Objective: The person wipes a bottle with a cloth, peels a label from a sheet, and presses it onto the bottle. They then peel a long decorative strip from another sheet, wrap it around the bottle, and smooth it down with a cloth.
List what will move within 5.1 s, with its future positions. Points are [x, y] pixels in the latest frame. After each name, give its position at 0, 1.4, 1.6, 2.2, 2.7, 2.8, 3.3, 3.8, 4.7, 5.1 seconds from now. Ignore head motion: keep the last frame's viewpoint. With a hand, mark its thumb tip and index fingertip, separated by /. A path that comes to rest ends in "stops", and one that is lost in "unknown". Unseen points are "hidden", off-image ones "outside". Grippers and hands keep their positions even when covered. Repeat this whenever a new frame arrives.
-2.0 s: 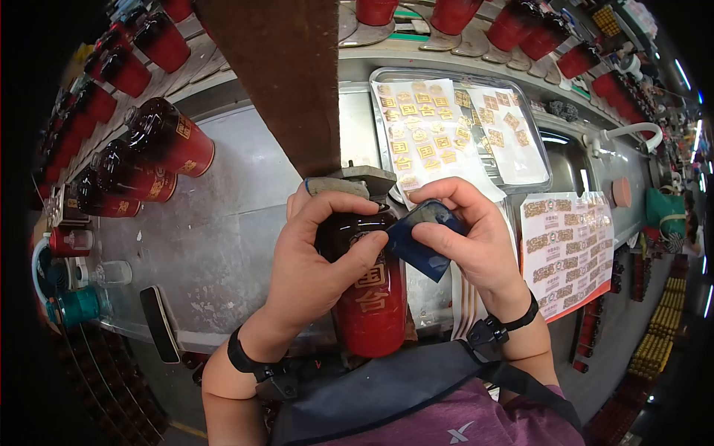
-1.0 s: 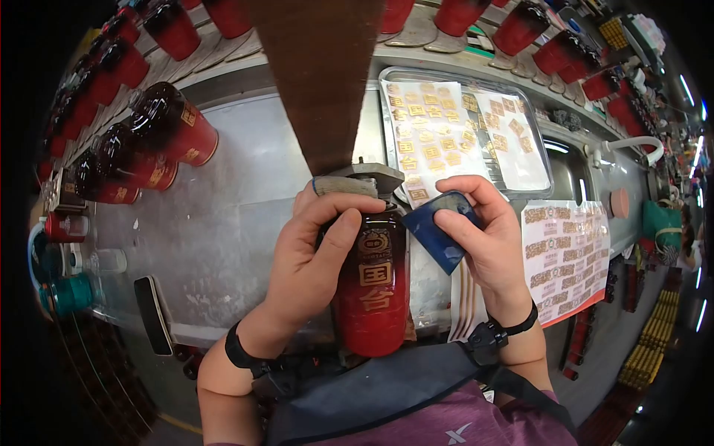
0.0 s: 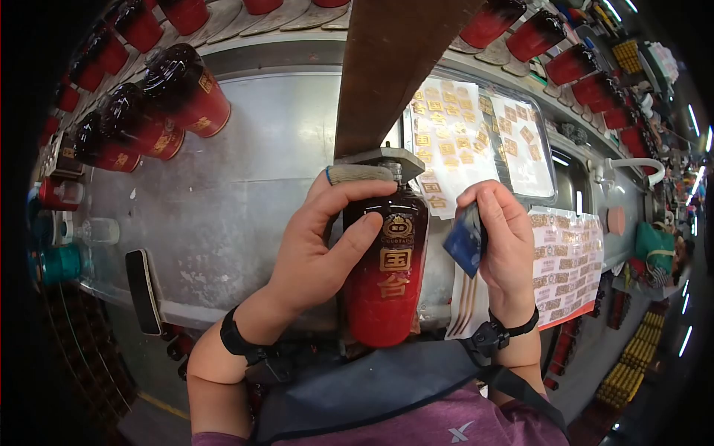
red and black glass bottle with gold lettering: [386, 265] [384, 267] [385, 266] [389, 278] [387, 280] [386, 278] [387, 279] [387, 281] [384, 279] [382, 276]
blue squeegee card: [465, 239] [437, 326] [437, 326] [450, 281] [445, 291] [451, 289] [450, 283] [453, 279] [450, 279] [438, 295]
left hand: [375, 219]/[391, 192] [394, 290]/[346, 190] [391, 289]/[346, 189] [352, 299]/[364, 254] [366, 305]/[394, 279] [364, 306]/[393, 277] [364, 309]/[392, 278] [368, 310]/[395, 279] [363, 310]/[382, 264] [377, 327]/[400, 300]
right hand: [484, 195]/[464, 194] [402, 290]/[419, 221] [406, 287]/[414, 224] [452, 276]/[459, 240] [445, 288]/[448, 257] [449, 285]/[453, 252] [449, 279]/[451, 245] [450, 276]/[453, 241] [447, 274]/[445, 240] [432, 291]/[432, 254]

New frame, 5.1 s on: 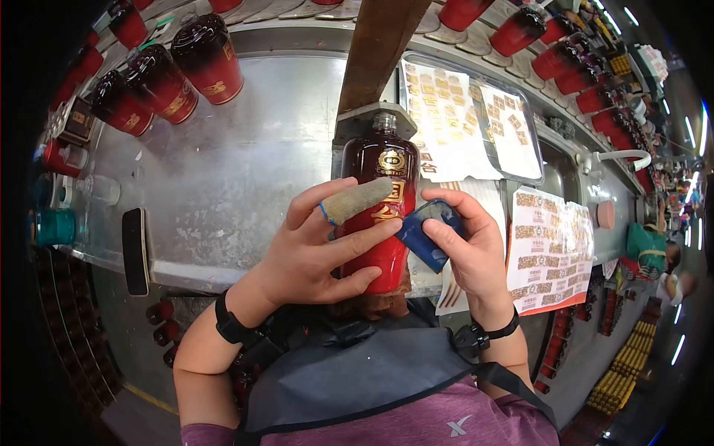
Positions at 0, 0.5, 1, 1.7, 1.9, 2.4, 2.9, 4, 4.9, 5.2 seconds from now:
blue squeegee card: [431, 233] [430, 238] [428, 242] [425, 245] [433, 243] [443, 239] [447, 239] [443, 247] [441, 261] [426, 271]
left hand: [371, 267]/[394, 228] [378, 272]/[402, 231] [371, 263]/[390, 220] [379, 268]/[397, 223] [378, 275]/[393, 231] [366, 258]/[383, 217] [344, 223]/[349, 169] [393, 227]/[350, 132] [378, 209]/[347, 133] [382, 211]/[352, 131]
right hand: [425, 227]/[424, 194] [427, 226]/[420, 197] [425, 230]/[426, 202] [421, 233]/[420, 208] [430, 230]/[427, 206] [445, 223]/[442, 200] [454, 214]/[446, 201] [449, 198]/[427, 196] [431, 205]/[416, 185] [402, 213]/[417, 170]

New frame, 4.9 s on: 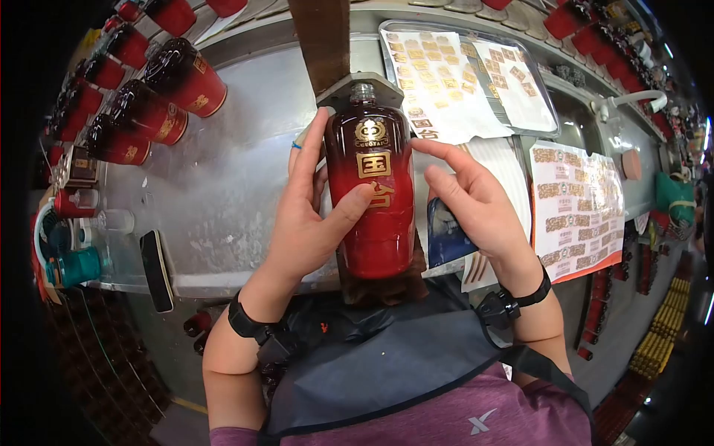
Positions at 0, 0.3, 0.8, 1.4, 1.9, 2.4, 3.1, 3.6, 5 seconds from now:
blue squeegee card: [447, 235] [432, 248] [438, 246] [433, 249] [435, 247] [432, 242] [432, 246] [437, 244] [384, 222]
left hand: [366, 187]/[322, 114] [369, 189]/[325, 111] [366, 193]/[322, 109] [378, 193]/[327, 105] [347, 188]/[320, 109] [357, 190]/[323, 110] [374, 190]/[332, 111] [370, 204]/[323, 108] [376, 281]/[331, 149]
right hand: [424, 173]/[408, 155] [393, 187]/[409, 138] [398, 188]/[409, 137] [397, 199]/[408, 137] [398, 199]/[410, 138] [396, 196]/[413, 136] [394, 198]/[411, 140] [402, 197]/[409, 144] [414, 237]/[379, 208]

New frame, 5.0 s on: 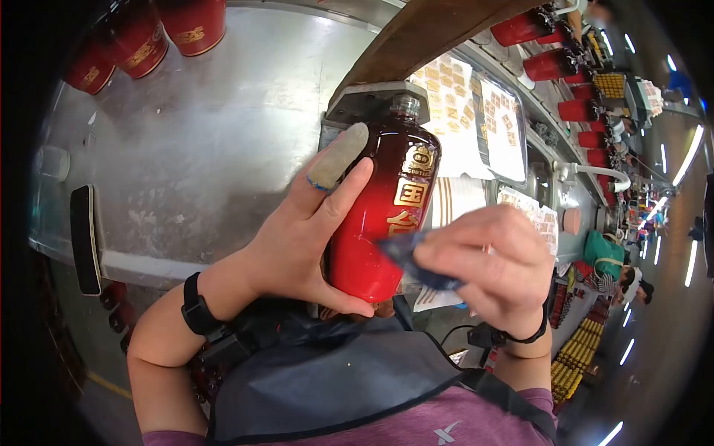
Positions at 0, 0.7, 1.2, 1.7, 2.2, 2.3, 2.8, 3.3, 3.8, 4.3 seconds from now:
blue squeegee card: [417, 259] [420, 223] [456, 186] [473, 143] [424, 196] [437, 175] [434, 191] [433, 206] [456, 187] [415, 242]
right hand: [439, 277]/[423, 247] [445, 244]/[431, 214] [451, 201]/[446, 168] [462, 165]/[461, 133] [448, 223]/[424, 185] [464, 200]/[444, 159] [456, 216]/[441, 178] [453, 229]/[436, 198] [470, 205]/[456, 170] [431, 260]/[420, 251]

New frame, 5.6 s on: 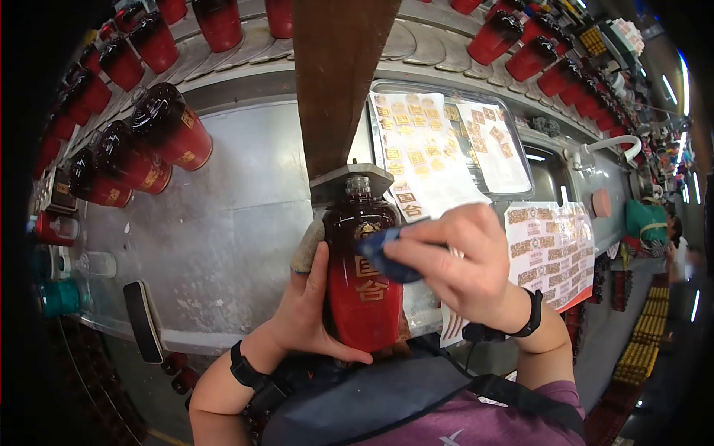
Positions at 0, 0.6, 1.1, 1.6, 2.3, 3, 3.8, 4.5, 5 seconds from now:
blue squeegee card: [390, 254] [390, 263] [379, 289] [505, 291] [580, 312] [587, 289] hidden hidden [458, 354]
gold decorative strip with green emblem: hidden hidden hidden hidden hidden hidden [607, 277] [437, 429] [377, 334]
left hand: [365, 363]/[318, 238] [363, 363]/[314, 237] [364, 364]/[317, 239] [369, 355]/[361, 269] [371, 335]/[372, 280] [383, 335]/[341, 259] [371, 360]/[368, 297] [422, 432]/[457, 388] [337, 344]/[336, 339]
right hand: [422, 272]/[398, 248] [425, 265]/[393, 242] [412, 303]/[378, 290] [505, 298]/[510, 251] [593, 296]/[584, 300] [589, 266]/[594, 266] [617, 266]/[619, 264] [471, 445]/outside [444, 318]/[444, 314]

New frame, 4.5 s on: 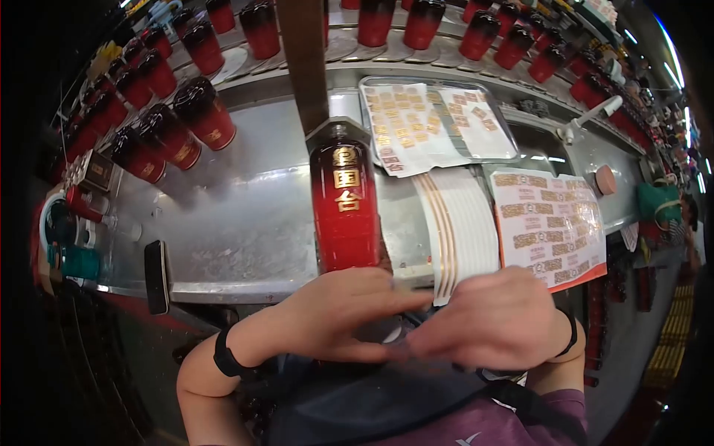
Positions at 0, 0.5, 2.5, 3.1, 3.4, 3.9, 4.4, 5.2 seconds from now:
blue squeegee card: hidden [433, 275] [424, 258] [422, 262] [431, 250] [406, 259] [408, 258] [401, 259]
gold decorative strip with green emblem: [402, 340] [348, 243] [352, 226] [351, 229] [352, 228] [348, 228] [346, 228] [332, 228]
left hand: [393, 361]/[426, 297] [311, 248]/[312, 247] [315, 220]/[313, 218] [311, 222]/[309, 213] [313, 210]/[300, 180] [350, 225]/[324, 180] [364, 276]/[317, 173] [345, 225]/[328, 191]
right hand: [439, 356]/[421, 348] [413, 233]/[415, 232] [403, 218]/[403, 219] [401, 219]/[399, 209] [410, 206]/[412, 179] [371, 221]/[371, 190] stops

